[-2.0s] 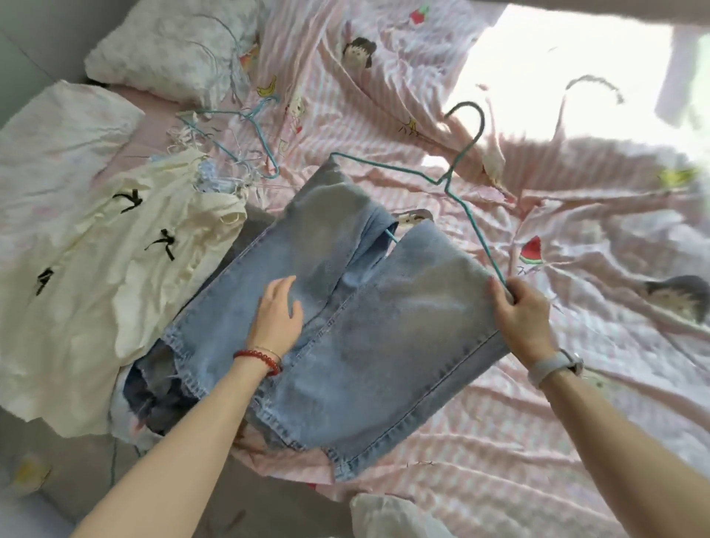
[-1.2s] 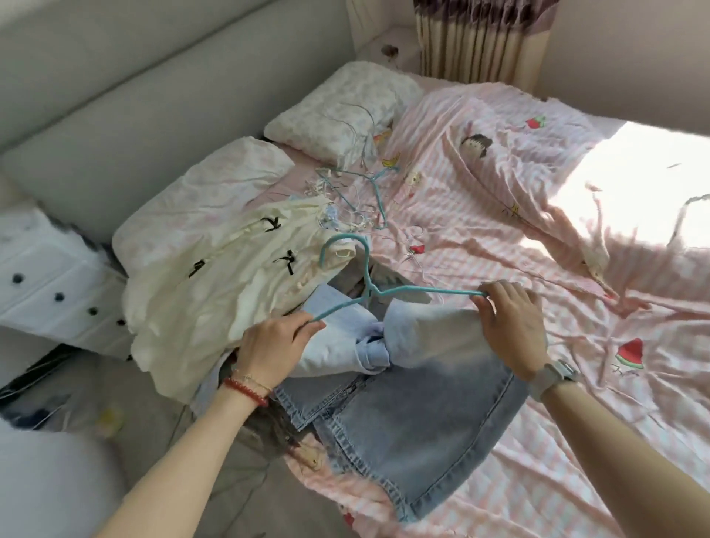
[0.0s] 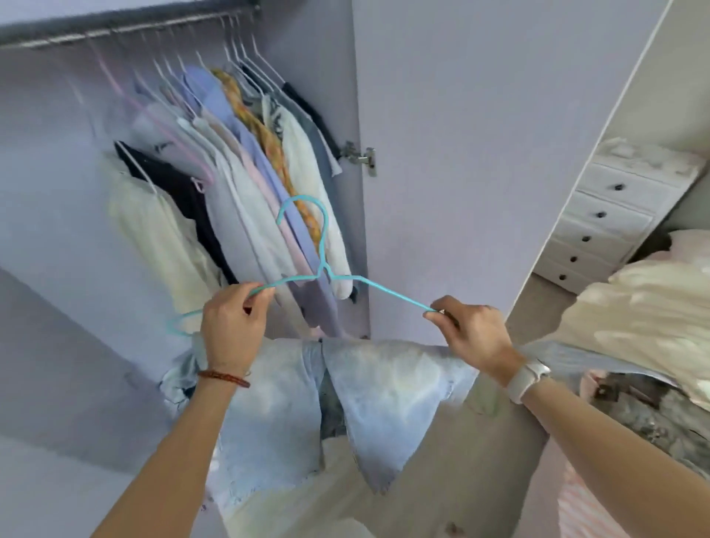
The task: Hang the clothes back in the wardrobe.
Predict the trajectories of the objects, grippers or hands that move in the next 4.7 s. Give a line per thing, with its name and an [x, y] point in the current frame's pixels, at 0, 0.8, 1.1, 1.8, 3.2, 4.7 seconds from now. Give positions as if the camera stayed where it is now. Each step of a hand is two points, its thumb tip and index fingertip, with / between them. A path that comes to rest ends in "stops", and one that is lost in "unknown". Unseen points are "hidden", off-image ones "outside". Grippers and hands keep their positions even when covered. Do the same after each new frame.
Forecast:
blue denim shorts on teal hanger: [333, 394] [220, 320] [136, 290] [141, 248] hidden hidden
camouflage shorts on white hanger: [649, 416] [649, 416] [649, 416] hidden hidden outside
left hand: [268, 289]/[263, 293] outside outside outside outside outside
right hand: [426, 309]/[434, 310] [164, 231]/[174, 244] [93, 180]/[93, 187] [117, 156]/[120, 168] outside outside

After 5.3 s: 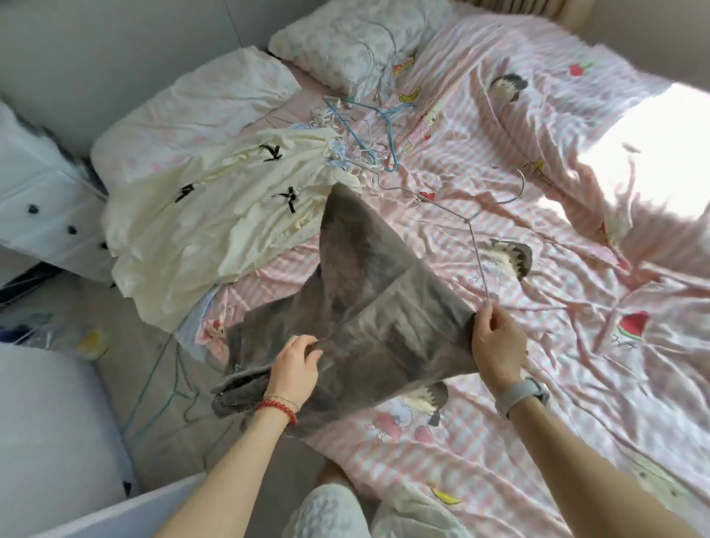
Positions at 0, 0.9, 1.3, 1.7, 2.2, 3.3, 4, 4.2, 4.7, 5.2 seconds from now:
camouflage shorts on white hanger: [361, 316] outside outside hidden hidden hidden hidden hidden hidden hidden
left hand: [317, 350]/[315, 342] outside unknown
right hand: [486, 300]/[481, 329] outside outside unknown

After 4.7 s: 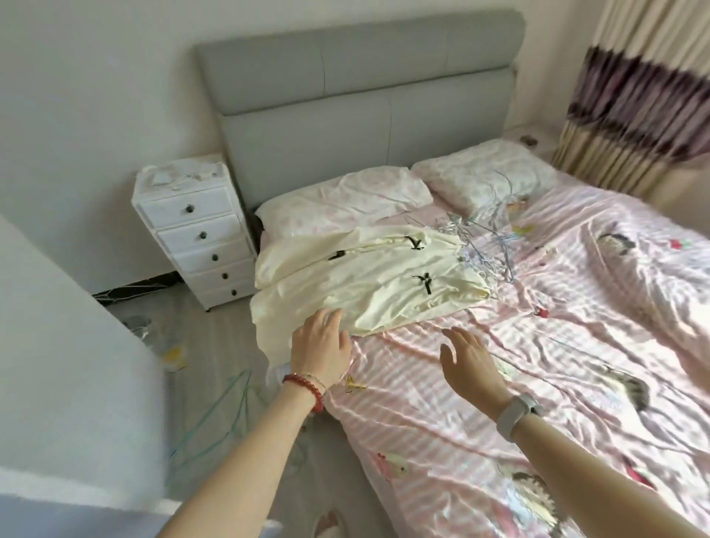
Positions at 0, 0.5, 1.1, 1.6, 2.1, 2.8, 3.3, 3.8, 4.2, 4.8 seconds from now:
cream dress with black bows on hanger: [361, 283] [361, 283] [366, 285] [374, 276] [372, 290] [343, 298] [326, 374] outside outside hidden
left hand: [343, 326]/[340, 304] [375, 250]/[376, 240] [402, 307]/[399, 292] [401, 272]/[399, 264] [418, 251]/[420, 240] [368, 289]/[361, 295] [330, 406]/[331, 423] outside unknown
right hand: [443, 346]/[443, 326] [465, 278]/[467, 271] [483, 279]/[483, 286] [479, 264]/[479, 280] [482, 279]/[482, 284] [449, 310]/[450, 295] [391, 348]/[386, 349] [322, 480]/[323, 473] outside unknown

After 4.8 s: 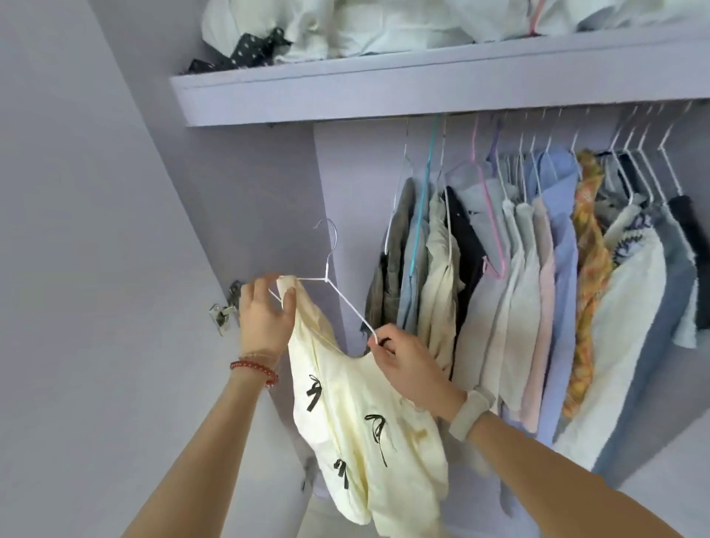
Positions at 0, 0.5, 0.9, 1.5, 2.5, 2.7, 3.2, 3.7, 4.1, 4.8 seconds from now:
cream dress with black bows on hanger: [366, 427] [319, 286] [343, 281] [351, 279] stops
left hand: [290, 289]/[277, 274] [278, 160]/[261, 102] [287, 157]/[264, 101] [405, 296]/[412, 267] unknown
right hand: [370, 343]/[371, 349] [354, 200]/[351, 198] [370, 212]/[374, 207] [479, 336]/[490, 314] unknown

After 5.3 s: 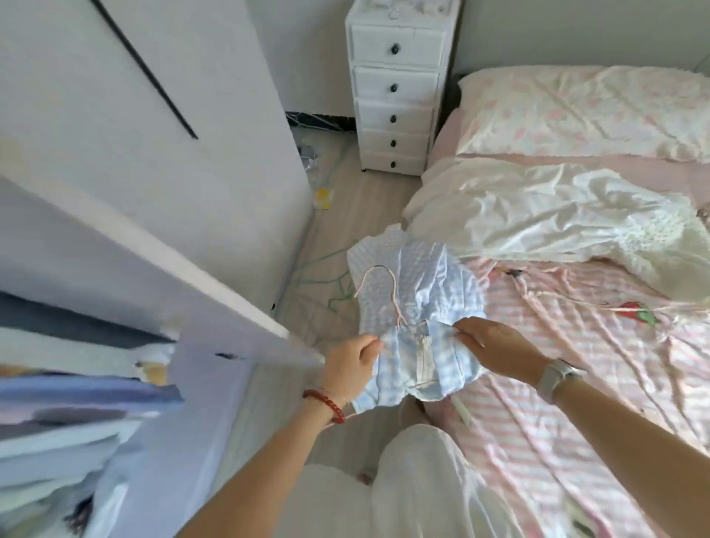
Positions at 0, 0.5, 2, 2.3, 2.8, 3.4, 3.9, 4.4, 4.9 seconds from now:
blue gingham dress on pink hanger: [416, 316] [250, 461] outside outside outside outside hidden hidden hidden
left hand: [375, 339]/[376, 351] outside unknown
right hand: [456, 327]/[450, 320] [213, 446]/[222, 438] unknown

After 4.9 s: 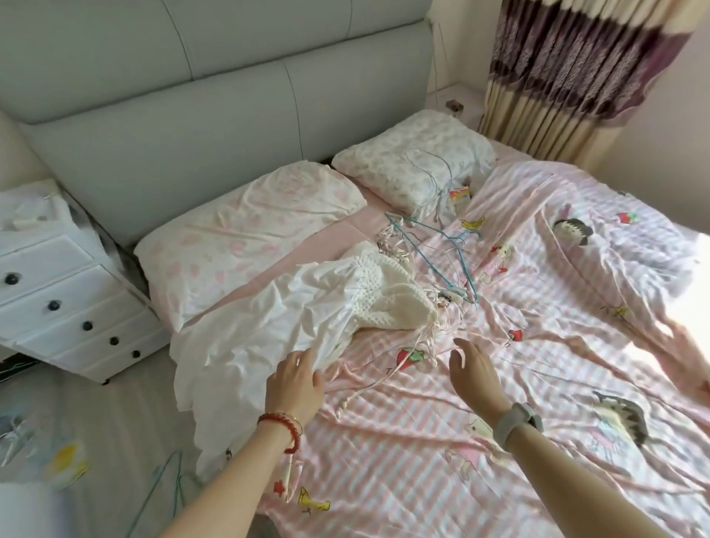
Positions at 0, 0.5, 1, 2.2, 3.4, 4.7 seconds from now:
white dress with crochet top: [294, 322] [294, 322] [315, 316] [312, 317] [318, 323] [298, 331]
teal hanger: [438, 253] [438, 253] [439, 244] [438, 261] [435, 275] [435, 275]
thin pale wire hanger: hidden [438, 258] [433, 256] [422, 254] [446, 290] [378, 281]
left hand: [315, 366]/[313, 344] [348, 322]/[333, 304] [336, 304]/[332, 307] [307, 312]/[309, 318] [420, 336]/[421, 320] [376, 337]/[382, 336]
right hand: [453, 353]/[454, 340] [467, 298]/[468, 293] [469, 277]/[466, 283] [474, 294]/[466, 292] [480, 334]/[469, 331] [375, 322]/[375, 319]

